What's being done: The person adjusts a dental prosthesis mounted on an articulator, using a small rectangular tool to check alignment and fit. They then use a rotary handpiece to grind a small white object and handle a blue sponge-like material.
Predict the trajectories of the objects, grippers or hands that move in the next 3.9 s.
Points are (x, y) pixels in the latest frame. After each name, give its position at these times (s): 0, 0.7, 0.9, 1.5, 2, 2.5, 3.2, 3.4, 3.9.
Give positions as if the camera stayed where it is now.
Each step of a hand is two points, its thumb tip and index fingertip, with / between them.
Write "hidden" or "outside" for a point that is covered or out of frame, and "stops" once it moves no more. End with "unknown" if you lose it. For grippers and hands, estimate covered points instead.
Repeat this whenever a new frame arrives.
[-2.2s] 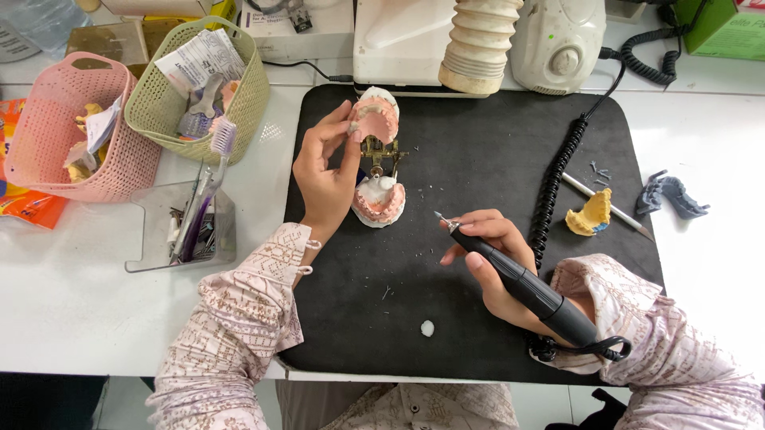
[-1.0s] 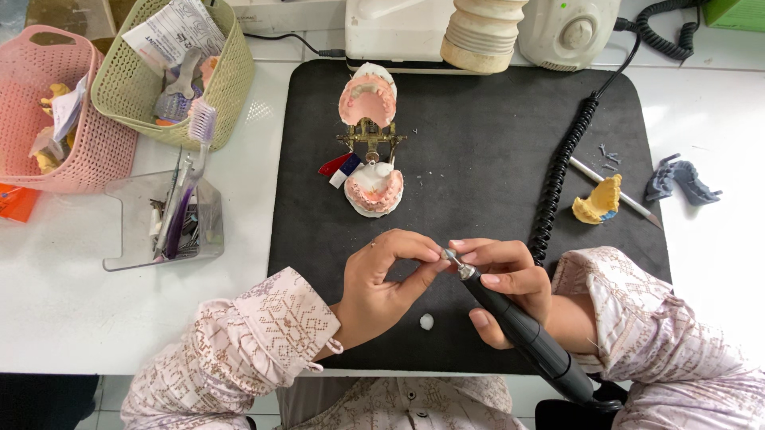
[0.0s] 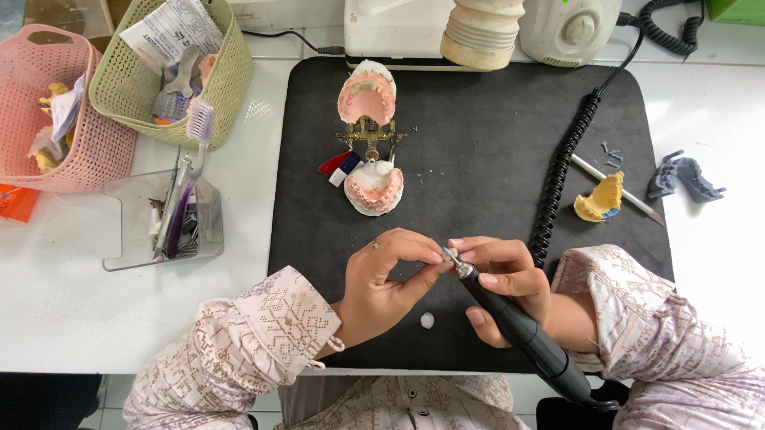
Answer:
black rotary handpiece: (522, 330) (520, 329) (523, 329) (527, 289) (527, 291) (526, 290) (511, 286) (512, 287) (485, 289)
small white artificial tooth: (449, 253) (450, 252) (448, 251) (349, 109) (350, 100) (348, 91) stops
left hand: (446, 267)/(434, 256) (446, 266)/(436, 257) (443, 265)/(434, 253) (353, 119)/(344, 108) (360, 108)/(349, 99) (358, 96)/(346, 86) (364, 102)/(343, 87) (353, 100)/(341, 86) (353, 97)/(343, 89)
right hand: (470, 306)/(487, 278) (469, 309)/(486, 280) (471, 308)/(493, 278) (481, 258)/(493, 225) (477, 256)/(488, 226) (475, 259)/(483, 227) (453, 262)/(460, 231) (454, 261)/(461, 233) (434, 252)/(443, 227)

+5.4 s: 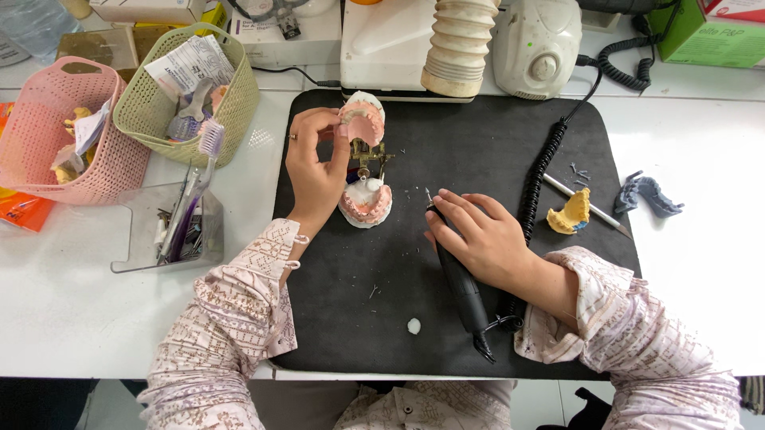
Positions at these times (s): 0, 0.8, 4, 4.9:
black rotary handpiece: (458, 270) (453, 237) (444, 221) (444, 221)
blue sponge-like spiky piece: hidden hidden outside (386, 236)
left hand: (343, 129)/(337, 121) (344, 122)/(346, 101) (275, 150)/(260, 121) (354, 220)/(399, 203)
right hand: (430, 231)/(431, 216) (460, 203)/(445, 183) (727, 139)/(726, 129) (420, 224)/(420, 213)

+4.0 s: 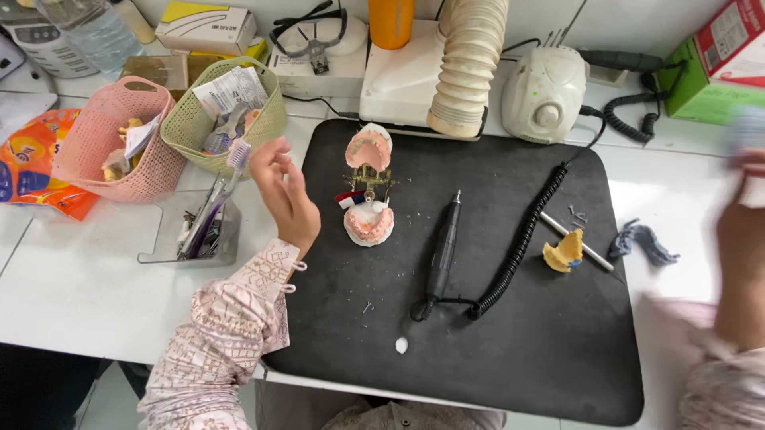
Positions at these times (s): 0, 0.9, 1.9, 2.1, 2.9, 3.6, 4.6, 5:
blue sponge-like spiky piece: (747, 134) (383, 249) (390, 255) (390, 255) (395, 258) (393, 259) (401, 251) (406, 238)
left hand: (294, 165)/(284, 140) (356, 232)/(399, 220) (370, 264)/(404, 234) (382, 271)/(402, 234) (384, 249)/(402, 245) (385, 249)/(407, 245) (402, 269)/(396, 247) (390, 258)/(382, 243)
right hand: (712, 188)/(709, 178) (415, 240)/(415, 230) (411, 264)/(413, 248) (409, 263)/(414, 248) (416, 251)/(412, 251) (412, 260)/(414, 250) (413, 271)/(401, 255) (408, 272)/(402, 261)

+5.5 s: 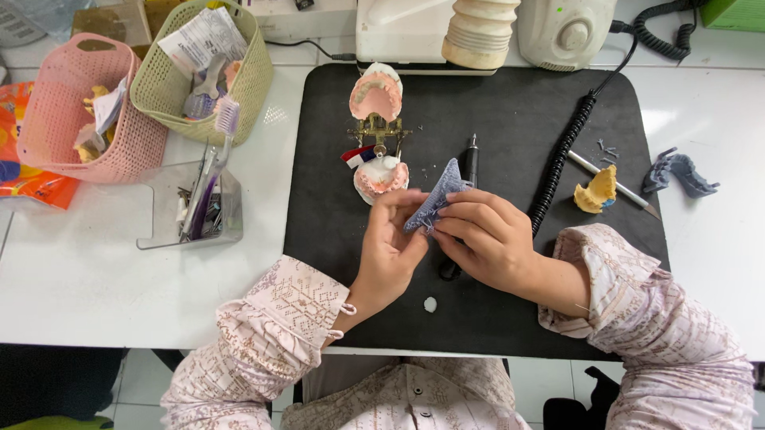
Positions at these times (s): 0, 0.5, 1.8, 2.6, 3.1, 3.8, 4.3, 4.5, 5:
blue sponge-like spiky piece: (435, 199) (436, 195) (434, 197) (381, 164) (405, 177) (437, 200) (441, 208) (442, 210) (393, 168)
left hand: (425, 230)/(417, 197) (433, 232)/(432, 185) (426, 225)/(427, 187) (371, 193)/(364, 155) (390, 205)/(388, 166) (419, 233)/(424, 192) (429, 241)/(435, 199) (426, 240)/(433, 197) (381, 197)/(376, 158)
right hand: (436, 230)/(440, 222) (443, 228)/(441, 219) (444, 225)/(447, 218) (441, 205)/(437, 198) (454, 199)/(449, 187) (453, 216)/(455, 206) (442, 227)/(443, 220) (447, 222)/(449, 216) (440, 205)/(433, 197)

